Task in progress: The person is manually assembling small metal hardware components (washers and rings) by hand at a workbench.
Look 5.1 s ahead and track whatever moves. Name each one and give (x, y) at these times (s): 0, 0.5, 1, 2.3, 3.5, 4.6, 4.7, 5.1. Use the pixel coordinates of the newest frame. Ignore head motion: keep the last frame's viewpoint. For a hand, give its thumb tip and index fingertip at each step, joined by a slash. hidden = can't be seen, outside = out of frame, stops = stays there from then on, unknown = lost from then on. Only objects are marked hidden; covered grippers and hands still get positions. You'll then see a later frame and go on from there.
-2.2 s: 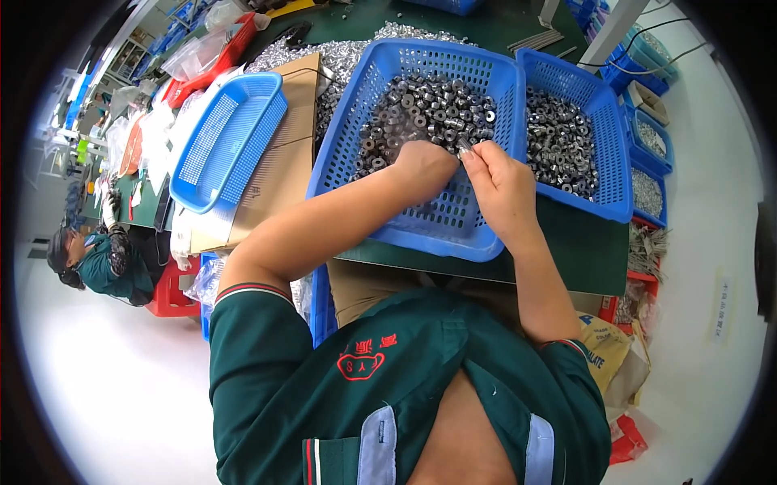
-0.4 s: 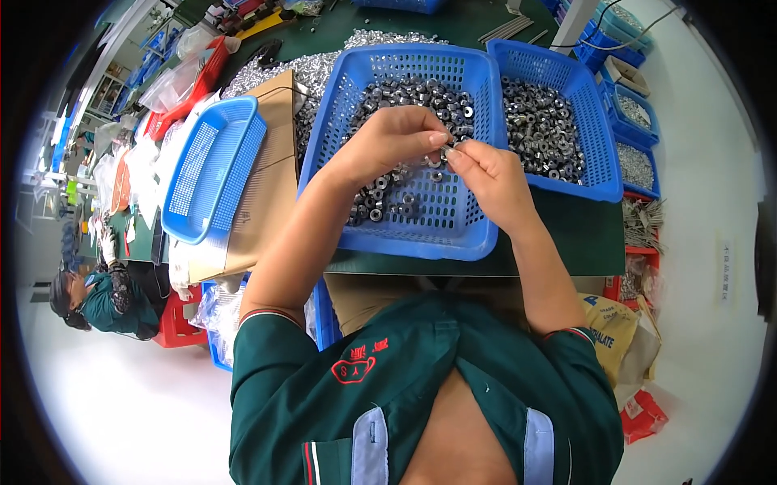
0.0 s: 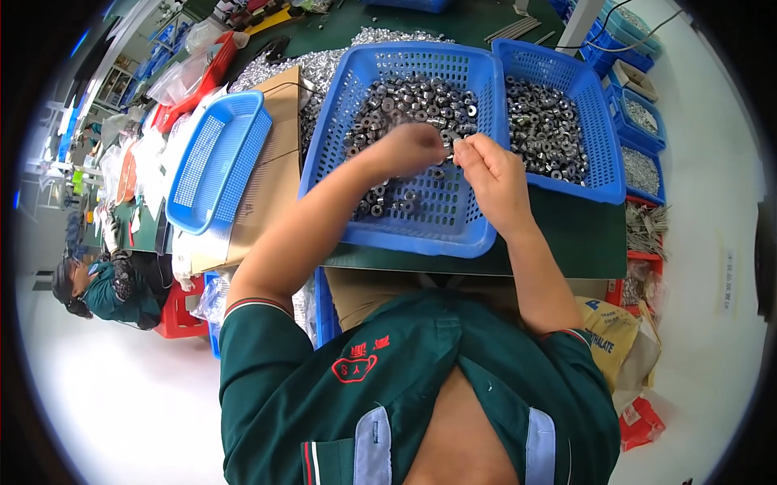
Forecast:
thin metal hand tool: (450, 155) (454, 138) (448, 143) (449, 147) (446, 142) (441, 147) (445, 142) (425, 155)
small handful of metal rings: (446, 136) (445, 138) (444, 139) hidden (444, 128) (440, 141) (447, 137) (535, 107)
left hand: (443, 155)/(440, 152) (443, 157)/(445, 147) (442, 130)/(448, 133) (425, 175)/(421, 168) (436, 120)/(443, 125) (440, 136)/(439, 139) (443, 136)/(445, 136) (533, 118)/(534, 110)
right hand: (459, 144)/(461, 161) (456, 147)/(458, 155) (453, 153)/(457, 157) (452, 149)/(457, 158) (452, 153)/(456, 159) (447, 154)/(455, 164) (449, 153)/(453, 167) (428, 160)/(445, 170)

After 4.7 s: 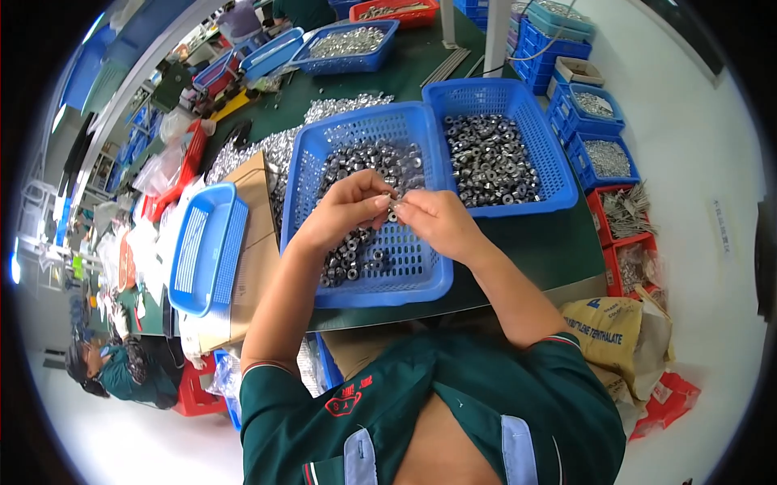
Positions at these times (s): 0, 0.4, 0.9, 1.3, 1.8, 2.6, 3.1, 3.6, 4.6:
thin metal hand tool: (395, 201) (380, 217) (388, 207) (395, 198) (397, 204) (408, 192) (400, 200) (403, 198) (409, 200)
small handful of metal rings: (392, 198) (469, 143) (467, 128) hidden hidden hidden hidden hidden hidden
small handful of metal rings: hidden hidden hidden hidden hidden hidden (391, 181) (399, 193) (398, 205)
left hand: (387, 198)/(391, 197) (468, 154)/(469, 146) (464, 135)/(469, 126) (372, 263)/(383, 244) (382, 250)/(395, 244) (416, 232)/(419, 220) (388, 176)/(397, 180) (392, 192)/(398, 192) (396, 213)/(401, 207)
right hand: (399, 210)/(407, 221) (383, 221)/(401, 225) (390, 219)/(401, 220) (400, 208)/(408, 213) (399, 211)/(411, 215) (409, 201)/(416, 206) (405, 206)/(409, 208) (406, 208)/(411, 210) (409, 204)/(414, 213)

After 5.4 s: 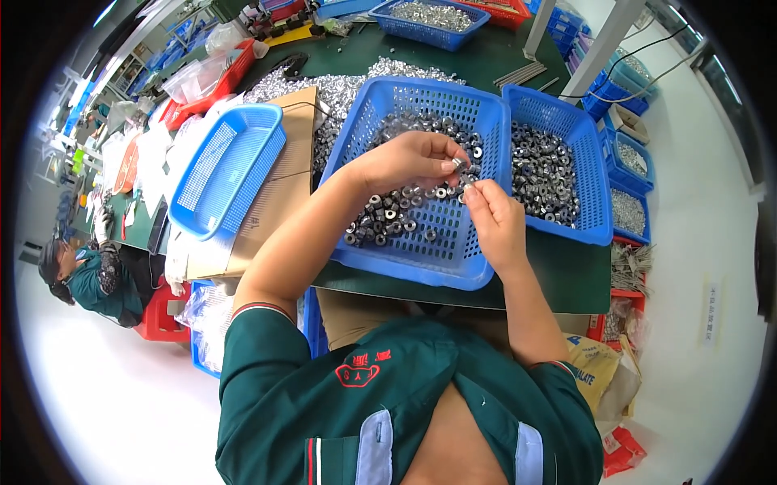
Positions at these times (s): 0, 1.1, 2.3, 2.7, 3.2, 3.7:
left hand: (455, 166)/(467, 166) (462, 167)/(467, 166) (457, 158)/(461, 167) (456, 167)/(446, 177) (457, 156)/(462, 164) (412, 237)/(413, 219)

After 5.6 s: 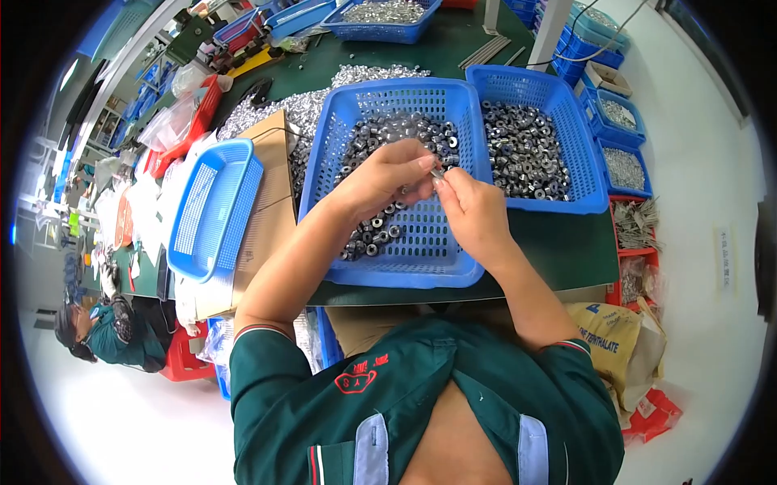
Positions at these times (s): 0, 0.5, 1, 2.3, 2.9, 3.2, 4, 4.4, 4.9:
thin metal hand tool: (437, 175) (419, 188) hidden (428, 186) stops
small handful of metal rings: (432, 169) (428, 134) hidden hidden hidden hidden hidden hidden hidden
left hand: (432, 158)/(436, 167) (452, 114)/(454, 120) (538, 147)/(544, 142) (346, 233)/(381, 222) (396, 231)/(423, 218) (395, 211)/(406, 193) (366, 251)/(386, 234) (374, 227)/(383, 207) (396, 257)/(397, 229)
right hand: (441, 180)/(452, 189) (419, 196)/(435, 203) (414, 201)/(412, 192) (430, 195)/(442, 201) stops

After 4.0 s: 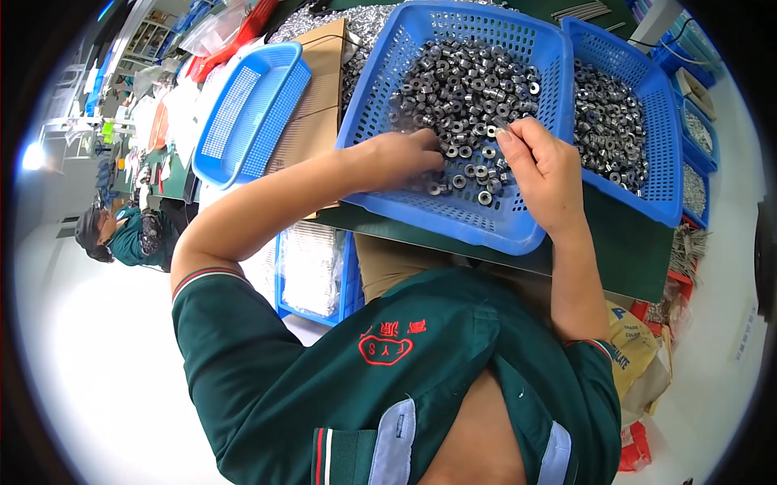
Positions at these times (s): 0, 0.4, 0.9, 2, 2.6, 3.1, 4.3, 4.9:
thin metal hand tool: (501, 125) (500, 127) (499, 125) (533, 115) (525, 111) (511, 116) stops
small handful of metal rings: hidden hidden hidden hidden hidden (496, 97) (511, 111) (508, 110)
left hand: (410, 182)/(436, 169) (424, 157)/(439, 138) (442, 196)/(450, 165) (485, 209)/(502, 217) (480, 136)/(505, 137) (489, 79)/(506, 92) (502, 104)/(505, 98) (485, 129)/(477, 120)
right hand: (501, 135)/(510, 146) (503, 137)/(512, 148) (500, 137)/(511, 146) (530, 128)/(529, 138) (522, 124)/(525, 134) (515, 125)/(515, 129) (515, 131)/(512, 150) (515, 129)/(515, 141)

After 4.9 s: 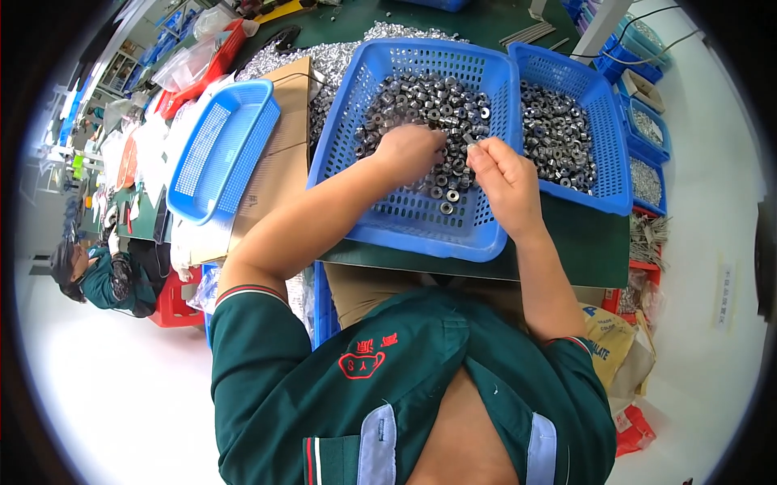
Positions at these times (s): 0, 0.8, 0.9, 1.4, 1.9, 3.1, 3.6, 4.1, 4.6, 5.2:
thin metal hand tool: (470, 141) (463, 145) (462, 147) (467, 140) (480, 139) (461, 144) (464, 143) (429, 189) (457, 166) (495, 138)
small handful of metal rings: (464, 136) (460, 135) (459, 138) (465, 134) (436, 148) (445, 146) (454, 144) (515, 101) (567, 138) hidden
left hand: (442, 156)/(434, 149) (460, 131)/(458, 136) (458, 132)/(455, 137) (464, 128)/(460, 132) (448, 137)/(448, 135) (455, 125)/(463, 139) (459, 125)/(465, 137) (530, 115)/(525, 115) (559, 142)/(569, 137) (461, 189)/(467, 177)
right hand: (471, 152)/(472, 163) (466, 154)/(472, 160) (464, 154)/(473, 163) (469, 150)/(475, 164) (477, 152)/(474, 170) (464, 154)/(467, 162) (464, 151)/(471, 163) (436, 192)/(451, 194) (446, 177)/(448, 164) (492, 152)/(485, 163)

